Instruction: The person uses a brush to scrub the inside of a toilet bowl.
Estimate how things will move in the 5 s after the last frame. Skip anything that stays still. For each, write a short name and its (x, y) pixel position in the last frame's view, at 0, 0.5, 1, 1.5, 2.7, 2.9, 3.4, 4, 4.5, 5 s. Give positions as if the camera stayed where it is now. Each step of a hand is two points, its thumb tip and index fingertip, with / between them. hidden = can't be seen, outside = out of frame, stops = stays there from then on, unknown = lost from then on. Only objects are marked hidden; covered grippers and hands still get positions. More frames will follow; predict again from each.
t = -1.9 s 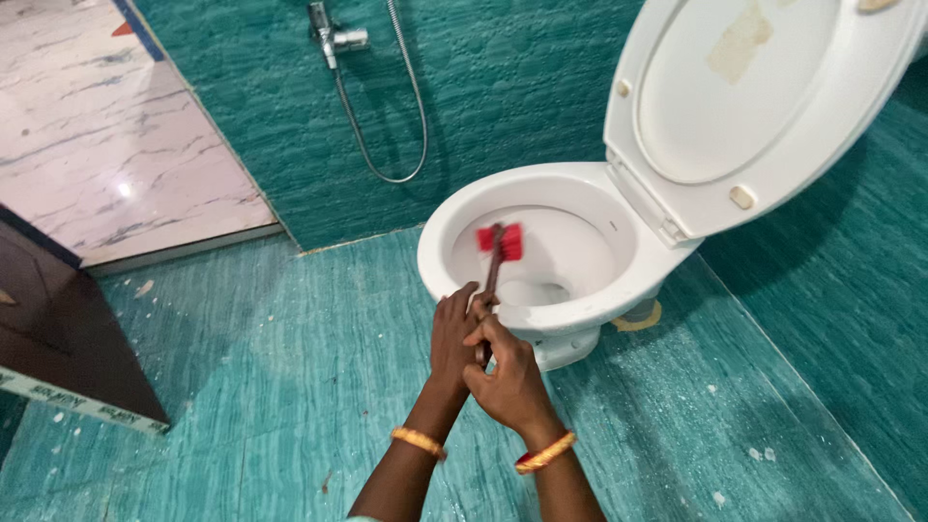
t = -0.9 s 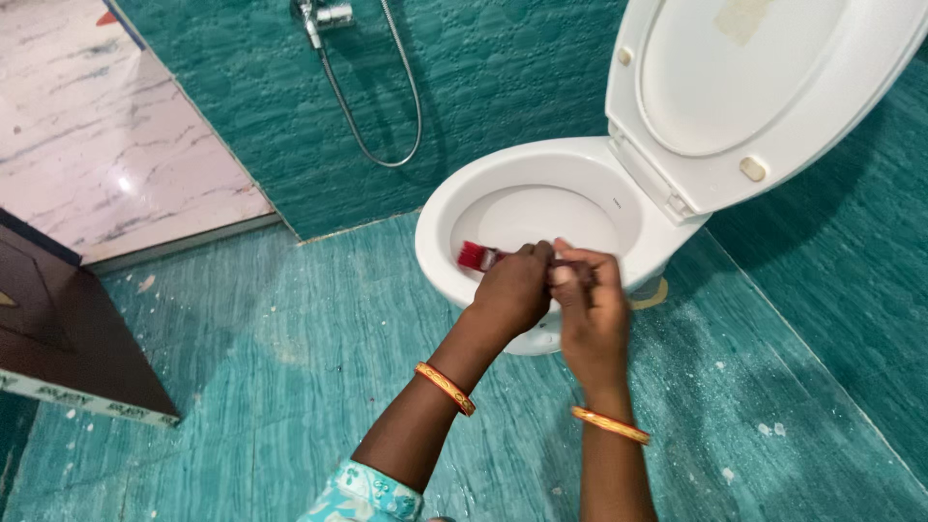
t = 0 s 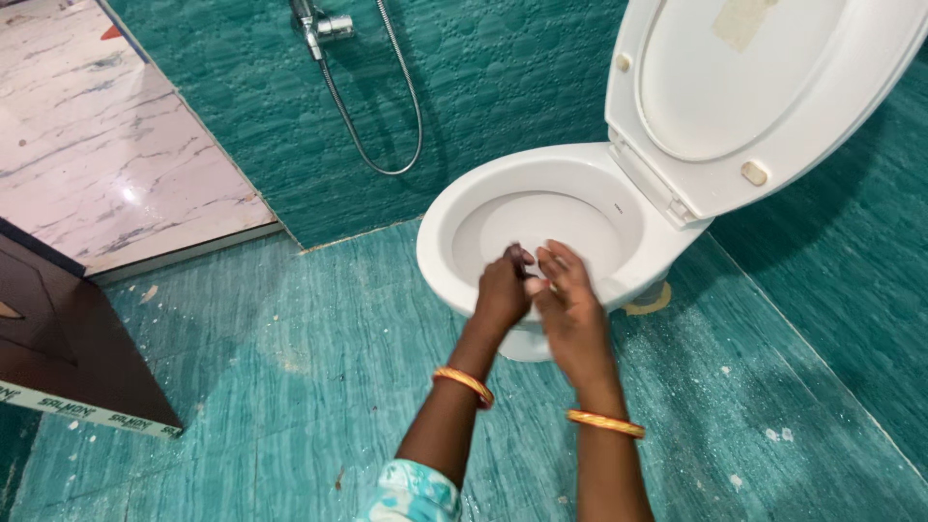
red-bristled toilet brush with maroon handle: (516, 257) (516, 272) (490, 247) (521, 271) (547, 269) (578, 258) (584, 272) (598, 268) (584, 261) (587, 244)
left hand: (531, 272)/(524, 260) (487, 250)/(495, 263) (511, 264)/(493, 262) (495, 288)/(488, 272) (533, 292)/(533, 282) (546, 276)/(550, 270) (578, 273)/(580, 278) (596, 278)/(597, 269) (587, 282)/(589, 266) (576, 273)/(573, 270)
right hand: (529, 280)/(547, 237) (472, 291)/(493, 238) (483, 275)/(503, 230) (491, 275)/(483, 252) (545, 275)/(538, 265) (550, 273)/(553, 253) (570, 283)/(585, 270) (593, 295)/(594, 292) (592, 289)/(597, 268) (564, 304)/(562, 284)

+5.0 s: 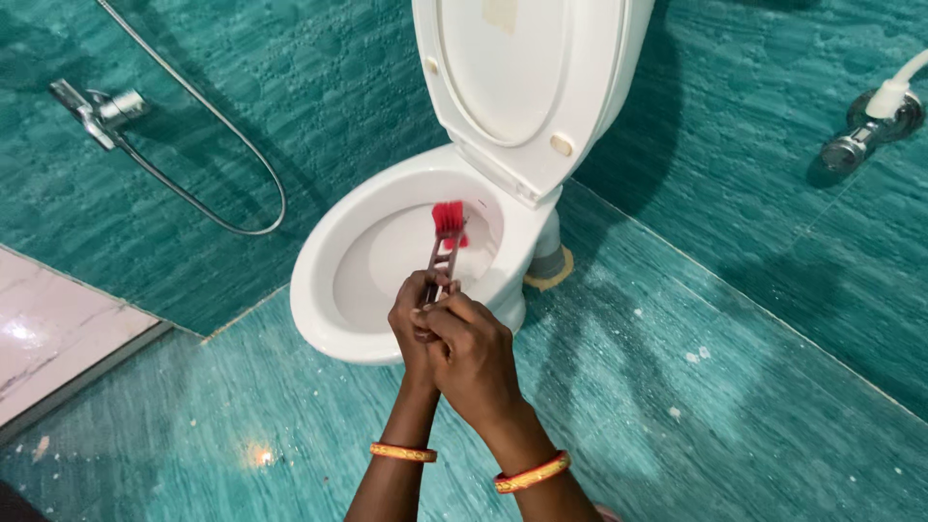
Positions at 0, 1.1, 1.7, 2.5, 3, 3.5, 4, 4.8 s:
red-bristled toilet brush with maroon handle: (441, 264) (408, 276) (401, 289) (389, 301) (402, 288) (409, 306) (406, 289) (394, 299)
left hand: (446, 292)/(444, 290) (429, 301)/(427, 290) (430, 308)/(427, 296) (441, 301)/(442, 283) (450, 293)/(449, 279) (453, 301)/(457, 287) (460, 291)/(457, 281) (455, 289)/(443, 278)
right hand: (432, 333)/(421, 316) (434, 326)/(421, 316) (436, 323)/(419, 321) (451, 304)/(436, 308) (459, 305)/(445, 310) (466, 299)/(455, 306) (476, 289)/(466, 294) (440, 294)/(465, 249)

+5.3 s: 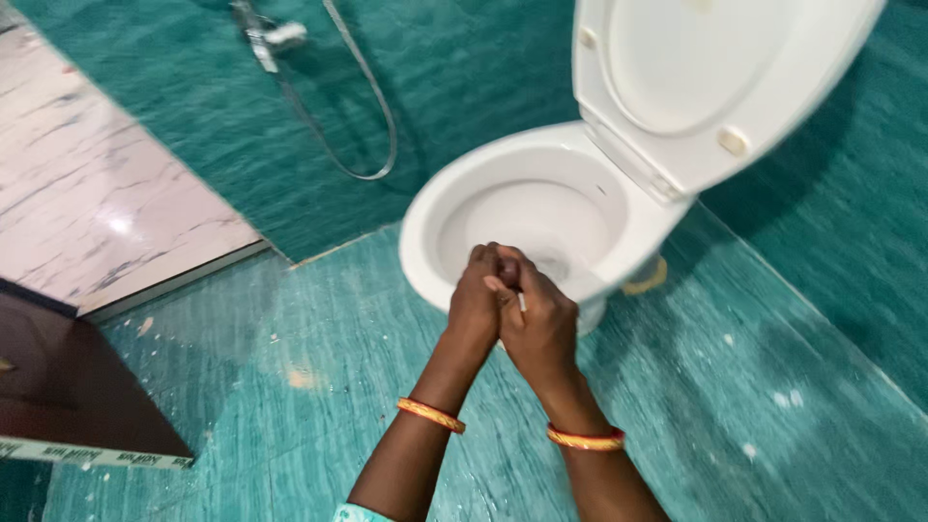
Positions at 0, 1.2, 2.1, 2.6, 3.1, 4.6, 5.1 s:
red-bristled toilet brush with maroon handle: (508, 271) (476, 231) (494, 225) (495, 241) (505, 239) (498, 251) (547, 223)
left hand: (498, 253)/(504, 265) (483, 233)/(481, 232) (507, 235)/(496, 227) (510, 262)/(503, 248) (516, 247)/(514, 228) (505, 256)/(503, 240) (534, 243)/(534, 230)
right hand: (487, 274)/(504, 245) (454, 239)/(465, 230) (475, 200)/(484, 184) (483, 242)/(482, 232) (494, 220)/(491, 212) (493, 245)/(486, 228) (515, 274)/(509, 254)

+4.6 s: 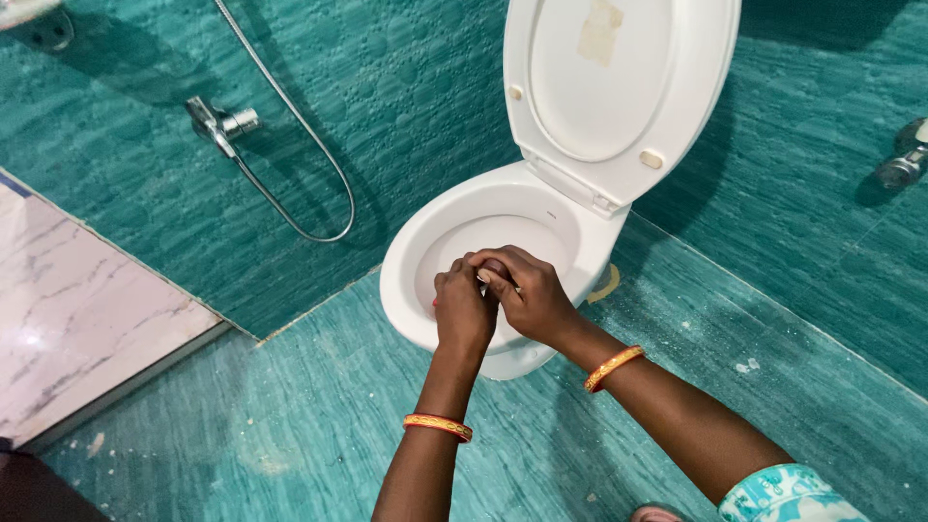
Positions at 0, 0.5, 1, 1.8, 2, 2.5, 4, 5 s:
red-bristled toilet brush with maroon handle: (486, 276) (521, 245) (462, 309) (468, 315) (475, 307) (479, 328) (594, 341) (445, 306)
left hand: (490, 279)/(486, 265) (513, 264)/(510, 252) (523, 289)/(512, 258) (522, 427)/(526, 387) (512, 433)/(498, 383) (522, 444)/(517, 415) (655, 438)/(646, 407) (488, 359)/(483, 347)
right hand: (484, 270)/(475, 257) (503, 292)/(496, 276) (513, 282)/(509, 255) (524, 429)/(533, 374) (515, 397)/(516, 353) (546, 431)/(531, 377) (634, 439)/(639, 417) (500, 399)/(501, 370)

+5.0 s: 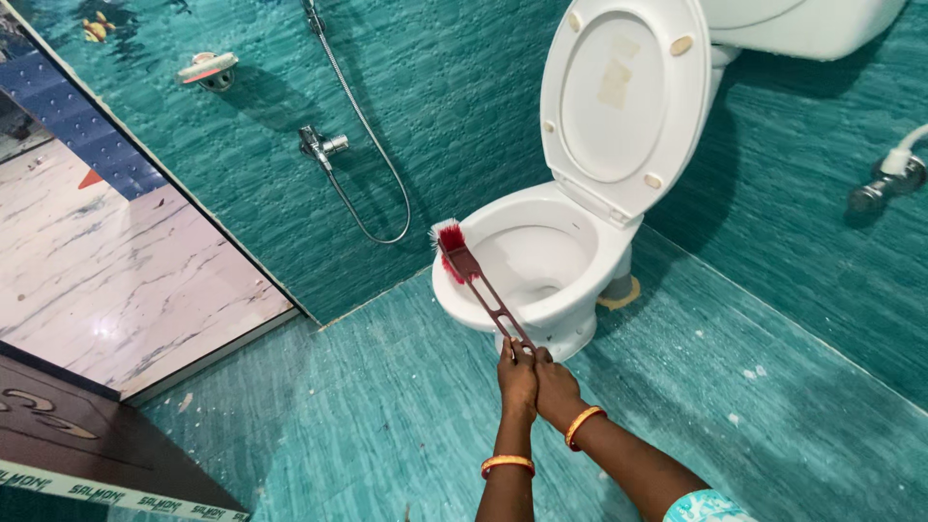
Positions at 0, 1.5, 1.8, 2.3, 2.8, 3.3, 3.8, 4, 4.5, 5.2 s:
red-bristled toilet brush with maroon handle: (487, 297) (601, 299) (573, 324) (515, 335) (609, 301) (655, 300) (605, 349) (563, 365) (483, 334) (511, 342)
left hand: (521, 341)/(517, 334) (631, 355)/(640, 344) (598, 381)/(607, 365) (545, 402)/(542, 378) (657, 372)/(649, 358) (684, 378)/(684, 372) (640, 412)/(653, 425) (600, 427)/(620, 442) (523, 385)/(538, 398) (566, 384)/(582, 392)
right hand: (528, 379)/(531, 355) (627, 363)/(624, 330) (594, 384)/(595, 362) (542, 419)/(564, 400) (665, 397)/(686, 383) (685, 399)/(676, 357) (647, 456)/(666, 450) (618, 474)/(634, 464) (540, 427)/(550, 412) (590, 415)/(599, 401)

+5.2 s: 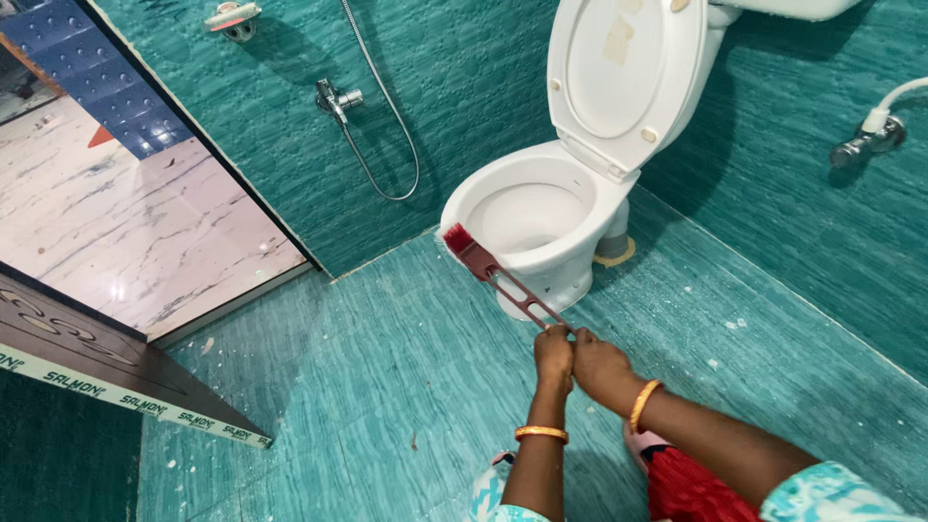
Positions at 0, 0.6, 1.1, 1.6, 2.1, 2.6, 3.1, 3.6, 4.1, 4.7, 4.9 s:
red-bristled toilet brush with maroon handle: (510, 287) (503, 266) (518, 264) (516, 265) (544, 262) (512, 247) (527, 277) (497, 245) (546, 207) (527, 216) (517, 220)
left hand: (560, 324)/(573, 332) (542, 298)/(552, 309) (560, 287)/(569, 307) (549, 301)/(556, 314) (605, 303)/(611, 300) (534, 310)/(545, 306) (579, 355)/(582, 339) (557, 293)/(541, 279) (578, 259)/(584, 257) (566, 263)/(556, 259) (554, 265)/(538, 258)
right hand: (580, 352)/(589, 341) (553, 327)/(562, 320) (573, 331)/(570, 319) (545, 329)/(544, 324) (588, 284)/(594, 299) (531, 279)/(534, 322) (577, 365)/(559, 317) (540, 314)/(529, 280) (572, 275)/(567, 248) (554, 275)/(549, 246) (558, 283)/(543, 254)

